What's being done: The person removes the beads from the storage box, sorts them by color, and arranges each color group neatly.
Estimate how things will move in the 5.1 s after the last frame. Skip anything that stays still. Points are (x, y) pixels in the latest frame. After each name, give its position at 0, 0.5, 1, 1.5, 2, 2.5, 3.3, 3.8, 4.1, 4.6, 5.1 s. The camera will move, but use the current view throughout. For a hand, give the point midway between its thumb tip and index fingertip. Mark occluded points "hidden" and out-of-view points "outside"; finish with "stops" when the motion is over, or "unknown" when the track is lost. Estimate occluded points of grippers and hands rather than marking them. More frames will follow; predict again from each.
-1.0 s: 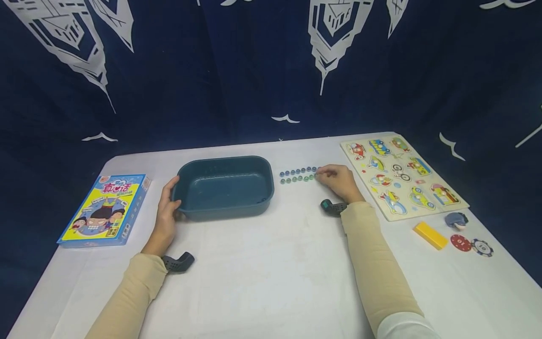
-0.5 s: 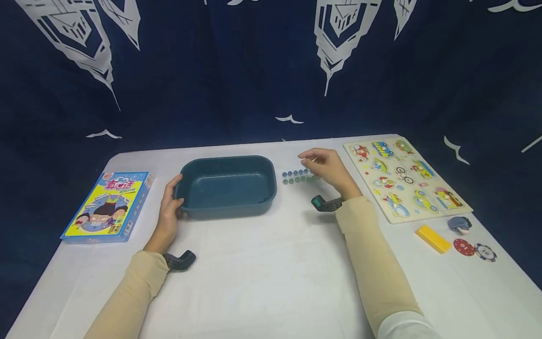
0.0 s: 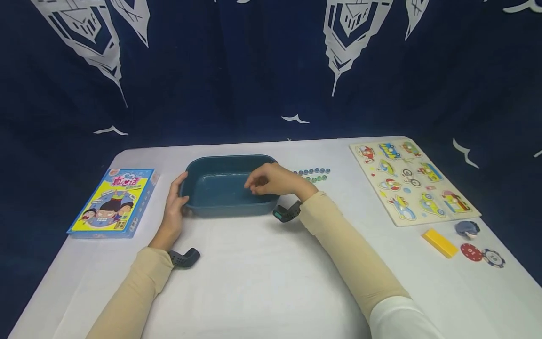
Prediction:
blue glass bead: hidden hidden hidden (238, 192) (283, 169) (336, 158) (334, 168) stops
right hand: (256, 191) (254, 204) (251, 206) (246, 196) (289, 169) (341, 159) (341, 168) (342, 166) (331, 159) (277, 173) (263, 199)

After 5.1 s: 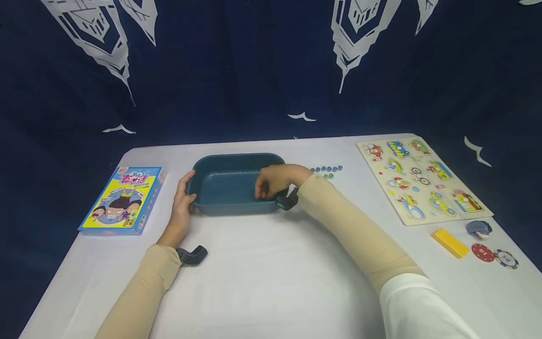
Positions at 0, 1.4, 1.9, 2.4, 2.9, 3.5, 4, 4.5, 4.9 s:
blue glass bead: hidden (297, 156) (346, 158) (349, 166) (347, 167) stops
right hand: (270, 198) (303, 160) (351, 158) (356, 167) (353, 167) (337, 147) (264, 184) (268, 200) (266, 199)

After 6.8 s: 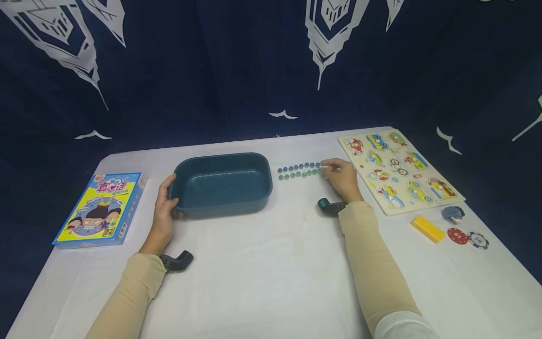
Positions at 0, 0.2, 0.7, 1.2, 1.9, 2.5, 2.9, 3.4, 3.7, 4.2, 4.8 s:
green glass bead: hidden hidden hidden hidden hidden hidden hidden hidden hidden (259, 182) (324, 163)
right hand: (327, 166) (318, 158) (247, 182) (225, 205) (195, 206) (209, 204) (246, 198) (258, 199) (255, 200) (267, 182) (332, 160)

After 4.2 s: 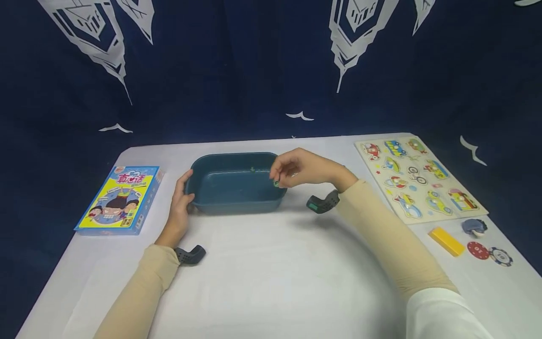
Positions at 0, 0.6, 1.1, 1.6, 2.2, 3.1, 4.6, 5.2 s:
green glass bead: (276, 183) (340, 167) (343, 173) stops
right hand: (284, 182) (348, 164) (350, 173) (351, 173) (272, 179) (269, 198) (361, 165) (359, 166)

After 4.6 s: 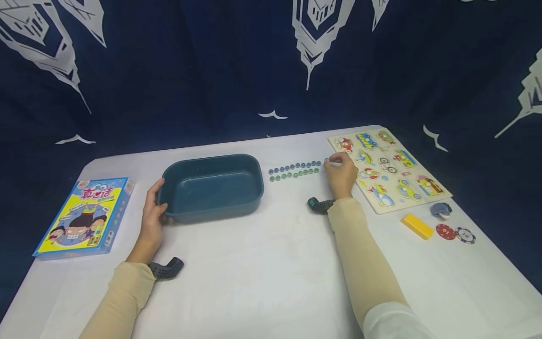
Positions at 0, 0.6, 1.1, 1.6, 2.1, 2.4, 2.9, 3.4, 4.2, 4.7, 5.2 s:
blue glass bead: hidden hidden hidden hidden hidden hidden (258, 176) (322, 160) (330, 164) stops
right hand: (335, 160) (333, 162) (314, 149) (244, 192) (252, 202) (247, 198) (265, 178) (326, 160) (336, 165) stops

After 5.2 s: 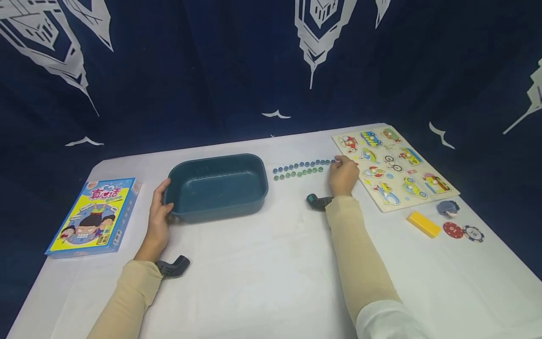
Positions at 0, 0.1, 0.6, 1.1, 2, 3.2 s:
green glass bead: hidden hidden hidden hidden (247, 176) (327, 169)
right hand: (342, 161) (342, 159) (282, 150) (246, 200) (255, 177) (334, 166)

